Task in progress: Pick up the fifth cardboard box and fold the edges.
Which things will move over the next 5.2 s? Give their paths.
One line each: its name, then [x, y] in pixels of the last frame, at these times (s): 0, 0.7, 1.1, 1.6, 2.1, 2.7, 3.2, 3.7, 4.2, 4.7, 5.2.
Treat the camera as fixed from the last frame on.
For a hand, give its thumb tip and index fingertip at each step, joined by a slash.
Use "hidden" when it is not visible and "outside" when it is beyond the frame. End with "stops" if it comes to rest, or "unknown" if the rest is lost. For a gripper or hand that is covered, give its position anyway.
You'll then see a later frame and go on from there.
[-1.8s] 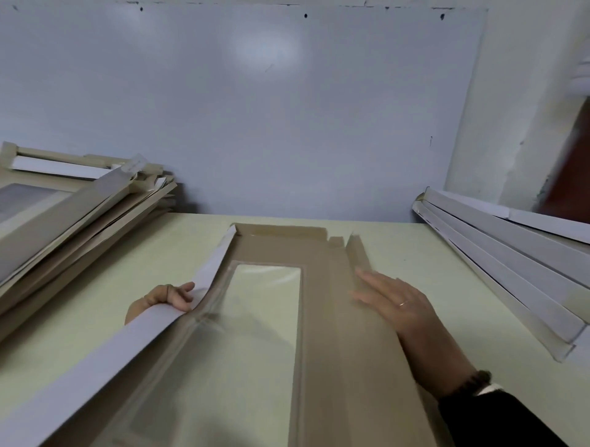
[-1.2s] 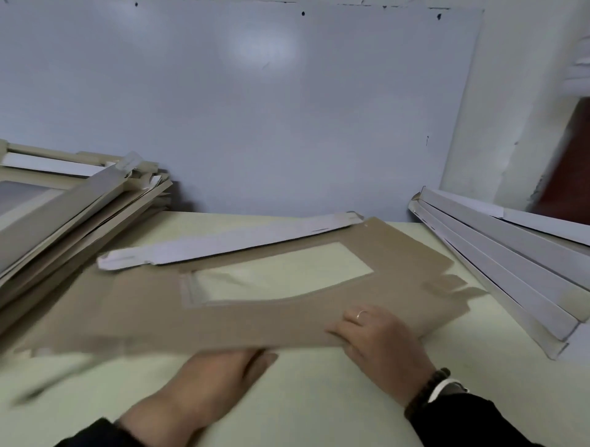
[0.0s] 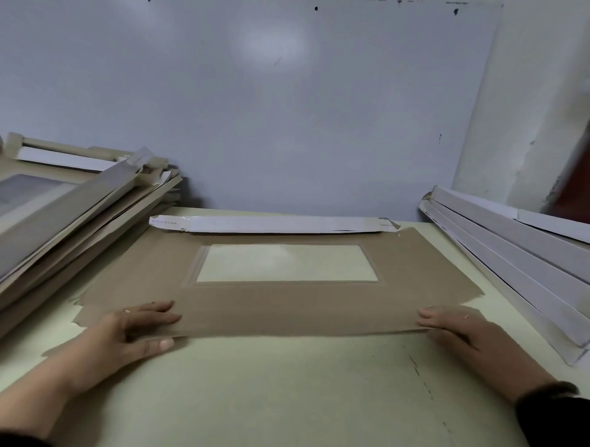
cardboard box with clear window: [286, 271] [294, 278] [294, 277] [295, 278] [291, 276] [289, 279] [290, 280] [290, 280] [310, 275] [305, 279] [292, 274]
left hand: [178, 346]/[183, 327] [184, 309]/[167, 310] [260, 322]/[290, 297] [211, 343]/[223, 309] [161, 314]/[154, 328] [166, 302]/[172, 295] [296, 328]/[293, 292] [193, 301]/[188, 282] [224, 312]/[218, 275] [278, 367]/[282, 331] [234, 302]/[264, 278]
right hand: [428, 328]/[412, 314] [424, 335]/[429, 315] [325, 335]/[306, 303] [380, 346]/[366, 314] [434, 319]/[452, 337] [424, 313]/[425, 305] [310, 333]/[294, 299] [418, 323]/[410, 300] [407, 312]/[419, 329] [331, 340]/[325, 338] [371, 406]/[342, 358]

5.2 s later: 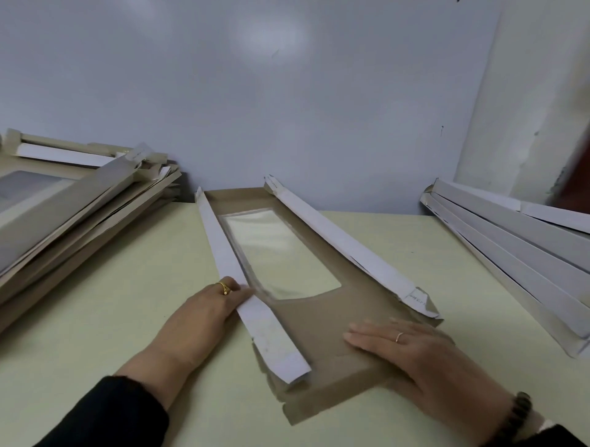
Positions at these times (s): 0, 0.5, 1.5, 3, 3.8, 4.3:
cardboard box with clear window: [290, 267] [306, 272] [292, 265] stops
left hand: [233, 296]/[263, 272] [215, 294]/[251, 273] [241, 348]/[266, 366] [258, 340]/[259, 354] [289, 329]/[282, 287] [293, 332]/[282, 337]
right hand: [370, 398]/[341, 351] [317, 382]/[279, 350] [349, 363]/[347, 370] [336, 324]/[335, 331] [320, 326]/[313, 291] [325, 363]/[344, 357]

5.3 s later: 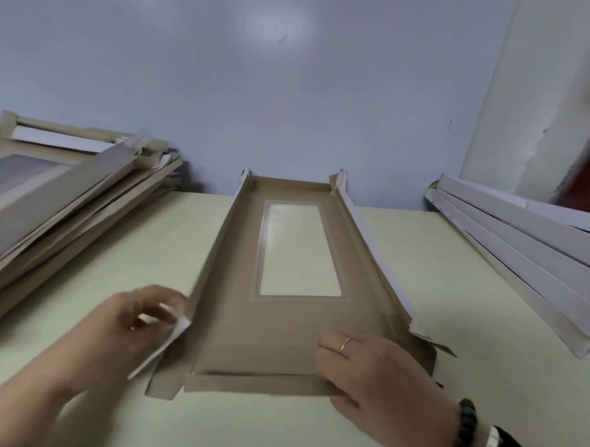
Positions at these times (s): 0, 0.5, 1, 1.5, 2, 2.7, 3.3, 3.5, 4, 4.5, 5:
left hand: [172, 325]/[190, 309] [184, 343]/[193, 334] [226, 325]/[256, 323] [224, 322]/[257, 322] [216, 321]/[256, 314] [214, 325]/[224, 327] [217, 327]/[219, 329] [222, 317]/[209, 334] [229, 308]/[220, 287] [271, 339]/[252, 337] [317, 356]/[299, 349]
right hand: [347, 414]/[336, 391] [299, 420]/[331, 386] [407, 290]/[405, 304] [416, 345]/[406, 350] [403, 344]/[400, 345] [399, 388]/[375, 337] [383, 330]/[376, 327] [388, 323]/[382, 318] [380, 323]/[373, 317] [365, 338]/[392, 350] [351, 328]/[330, 323]

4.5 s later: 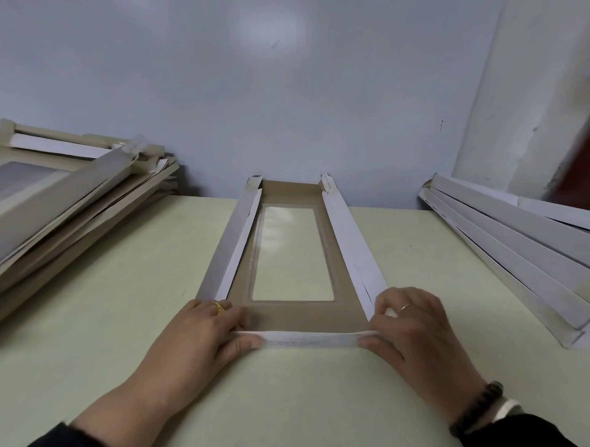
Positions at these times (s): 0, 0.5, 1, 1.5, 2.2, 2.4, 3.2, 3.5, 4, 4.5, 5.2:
left hand: [265, 336]/[248, 335] [311, 352]/[294, 346] [306, 347]/[294, 332] [304, 348]/[298, 333] [307, 350]/[312, 330] [307, 349]/[305, 333] [249, 345]/[224, 337] [252, 341]/[225, 332] [254, 344]/[202, 330] [252, 343]/[219, 334] [231, 320]/[221, 330]
right hand: [358, 334]/[385, 345] [343, 324]/[324, 320] [339, 365]/[327, 315] [330, 353]/[339, 335] [324, 364]/[368, 351] [331, 374]/[379, 354] [363, 315]/[373, 321] [363, 314]/[370, 319] [366, 320]/[377, 327] [368, 325]/[380, 332] [388, 340]/[363, 330]

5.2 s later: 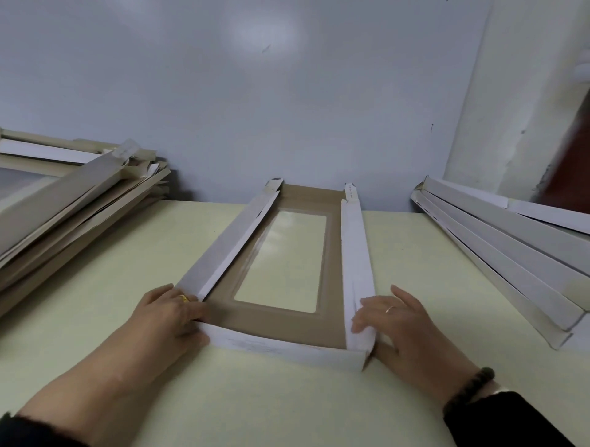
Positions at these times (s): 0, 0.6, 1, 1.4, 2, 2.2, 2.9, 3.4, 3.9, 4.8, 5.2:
cardboard box with clear window: [287, 265] [297, 271] [297, 266] [290, 265] [301, 268] [296, 265] [283, 263] [284, 261] [280, 259] [288, 260] [288, 257]
left hand: [221, 327]/[210, 338] [223, 354]/[262, 348] [146, 328]/[160, 321] [278, 344]/[297, 289] [230, 316]/[236, 320] [207, 289]/[238, 278] [265, 358]/[279, 373] [248, 327]/[264, 315] [248, 343]/[266, 342] [274, 359]/[273, 309] [256, 320]/[247, 338]
right hand: [379, 345]/[354, 335] [312, 310]/[311, 313] [418, 306]/[429, 316] [311, 337]/[310, 330] [382, 374]/[355, 323] [387, 386]/[338, 368] [346, 385]/[314, 337] [348, 325]/[332, 296] [322, 339]/[307, 302] [340, 341]/[330, 318] [344, 337]/[337, 319]

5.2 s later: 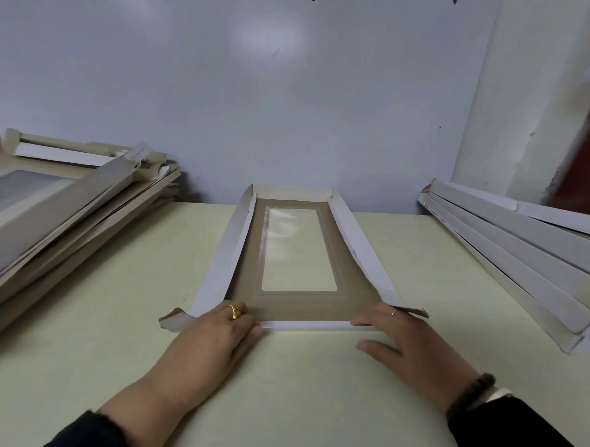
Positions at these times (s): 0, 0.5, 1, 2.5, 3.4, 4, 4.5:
left hand: [267, 318]/[257, 337] [299, 317]/[283, 278] [291, 311]/[292, 284] [225, 251]/[230, 265] [229, 301]/[257, 304] [219, 298]/[249, 286] [215, 302]/[247, 292]
right hand: [353, 337]/[346, 319] [343, 304]/[337, 274] [342, 311]/[337, 285] [340, 358]/[355, 345] [331, 328]/[339, 341] [415, 342]/[387, 333] [394, 316]/[404, 319]

